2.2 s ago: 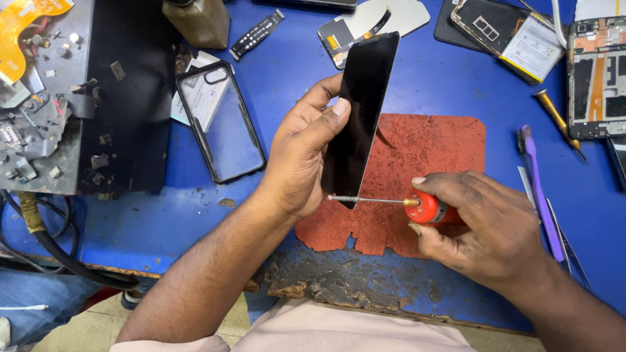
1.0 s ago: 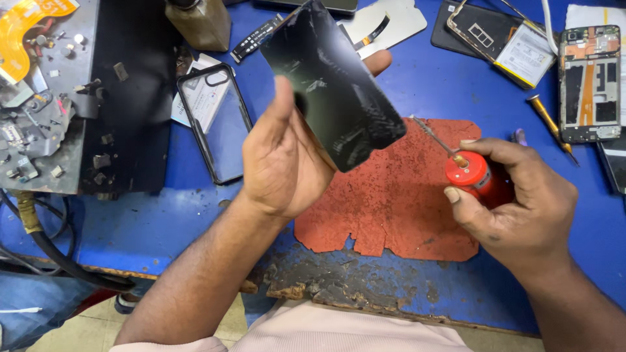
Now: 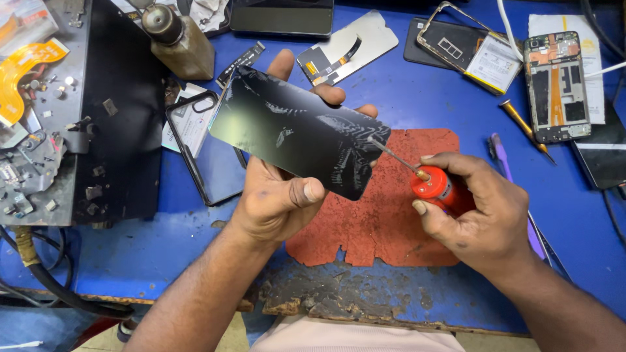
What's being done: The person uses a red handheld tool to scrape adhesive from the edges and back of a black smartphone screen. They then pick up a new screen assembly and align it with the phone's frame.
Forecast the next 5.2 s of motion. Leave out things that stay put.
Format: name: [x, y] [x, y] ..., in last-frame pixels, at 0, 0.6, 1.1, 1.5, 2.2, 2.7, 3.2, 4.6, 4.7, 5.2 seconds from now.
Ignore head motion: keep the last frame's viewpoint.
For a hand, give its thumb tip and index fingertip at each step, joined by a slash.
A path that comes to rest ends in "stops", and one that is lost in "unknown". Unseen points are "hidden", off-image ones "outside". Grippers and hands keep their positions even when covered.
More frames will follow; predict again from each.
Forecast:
black smartphone screen: [299, 131] [299, 128] [292, 129] [290, 130] [300, 108] [351, 131] [363, 145] [369, 149] [369, 149] [374, 153]
red rotary glue remover tool: [442, 190] [435, 196] [431, 200] [423, 206] [446, 198] [503, 162] [507, 160] [496, 163] stops
left hand: [320, 189]/[286, 63] [322, 186]/[283, 63] [311, 187]/[274, 55] [307, 187]/[273, 56] [269, 146]/[323, 83] [280, 131]/[368, 131] [303, 131]/[375, 156] [318, 148]/[379, 156] [318, 148]/[381, 157] [325, 151]/[383, 163]
right hand: [422, 200]/[434, 162] [415, 206]/[427, 166] [413, 212]/[423, 174] [404, 217]/[415, 181] [424, 206]/[442, 168] [473, 165]/[507, 136] [481, 160]/[511, 129] [466, 165]/[496, 130] stops

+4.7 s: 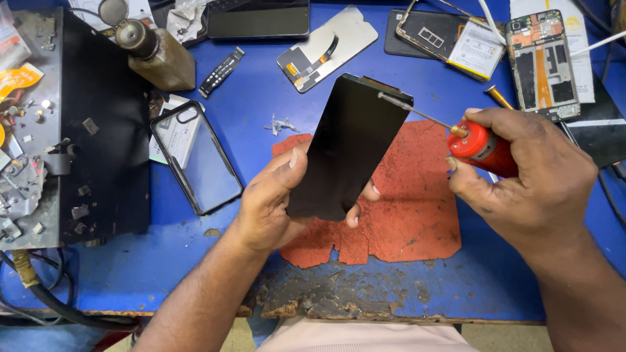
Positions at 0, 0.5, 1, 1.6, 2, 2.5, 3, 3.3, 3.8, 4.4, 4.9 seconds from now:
black smartphone screen: [348, 147] [353, 150] [357, 153] [350, 145] [342, 142] [331, 133] [344, 148] [341, 145] [350, 157] [326, 136] [335, 155]
red rotary glue remover tool: [481, 149] [481, 149] [482, 149] [479, 150] [460, 163] [445, 173] [468, 159] [452, 168] [470, 156] [441, 191] [484, 143]
left hand: [293, 150]/[363, 153] [301, 153]/[366, 159] [306, 155]/[367, 164] [290, 141]/[363, 152] [286, 137]/[357, 145] [277, 135]/[345, 128] [291, 132]/[354, 132] [306, 134]/[347, 131] [313, 144]/[354, 132] [293, 127]/[323, 125] [331, 177]/[334, 151]
right hand: [454, 156]/[479, 116] [455, 155]/[479, 117] [451, 154]/[478, 116] [451, 155]/[474, 120] [439, 168]/[456, 136] [426, 177]/[438, 146] [442, 162]/[463, 127] [434, 175]/[445, 139] [443, 160]/[463, 125] [428, 196]/[434, 162] [464, 154]/[485, 111]

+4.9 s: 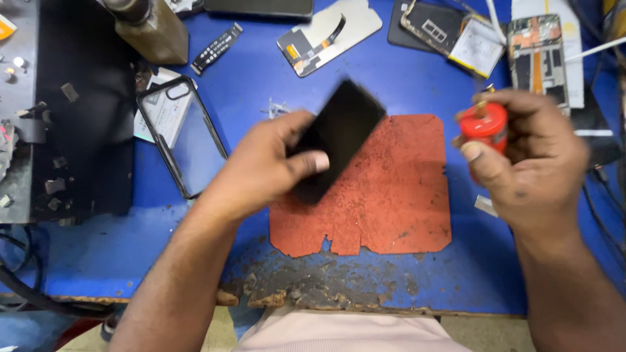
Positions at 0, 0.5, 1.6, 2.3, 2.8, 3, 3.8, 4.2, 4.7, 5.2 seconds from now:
black smartphone screen: [335, 140] [342, 175] stops
red rotary glue remover tool: [484, 135] [421, 181] [370, 235] [381, 231] [417, 209] [417, 206] [441, 184] [449, 166] [581, 205] [570, 248]
phone frame with exposed internals: [538, 65] [538, 65] [538, 65] [538, 65] [538, 65] [538, 65] [538, 65] [538, 65] [538, 65] [570, 64]
left hand: [329, 163]/[332, 137] [339, 146]/[339, 137] [324, 117]/[342, 126] [264, 98]/[257, 103] [268, 99]/[255, 113] [271, 108]/[255, 111] [254, 102]/[268, 93] [316, 135]/[328, 124] [294, 146]/[324, 135] [323, 134]/[326, 131]
right hand: [465, 145]/[487, 104] [418, 180]/[409, 146] [367, 217]/[359, 197] [378, 244]/[379, 206] [419, 205]/[435, 168] [418, 205]/[438, 164] [440, 179]/[465, 142] [421, 169]/[438, 130] [548, 205]/[571, 174] [556, 83]/[613, 49]

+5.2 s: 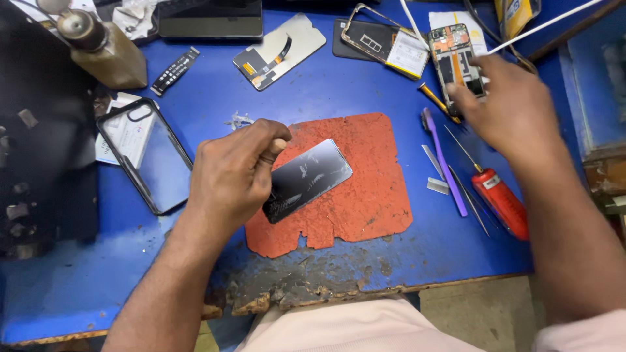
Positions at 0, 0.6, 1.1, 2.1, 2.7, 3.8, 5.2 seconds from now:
black smartphone screen: [305, 181] [305, 181] [305, 181] [416, 75] [332, 138] [310, 149] [307, 159]
phone frame with exposed internals: [458, 68] [432, 75] [225, 146] [247, 147] [248, 138] [265, 147] [296, 160]
left hand: [281, 139]/[283, 135] [293, 149]/[290, 122] [149, 173]/[170, 64] [230, 157]/[225, 74] [234, 171]/[215, 72] [279, 193]/[269, 96] [281, 140]/[276, 101]
right hand: [453, 85]/[484, 58] [483, 75]/[420, 68] [319, 150]/[298, 126] [424, 129]/[387, 95] [338, 188]/[337, 137] [316, 205]/[311, 148] [343, 177]/[332, 154]

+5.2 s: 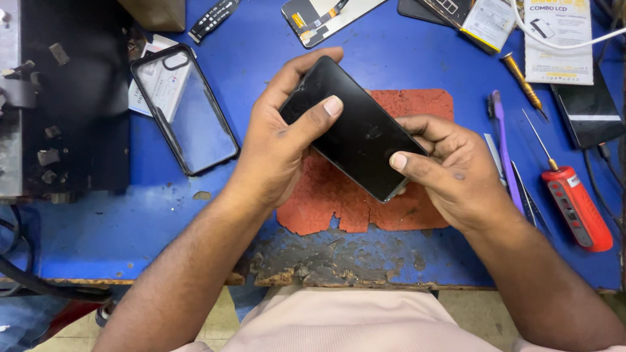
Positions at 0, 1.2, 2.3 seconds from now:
black smartphone screen: [352, 129] [403, 140] [357, 177]
phone frame with exposed internals: [350, 132] [401, 143] [357, 180]
left hand: [337, 105]/[336, 56] [361, 163]/[387, 111] [319, 165]/[342, 144]
right hand: [396, 159]/[388, 129] [436, 130]/[453, 80] [393, 167]/[394, 138]

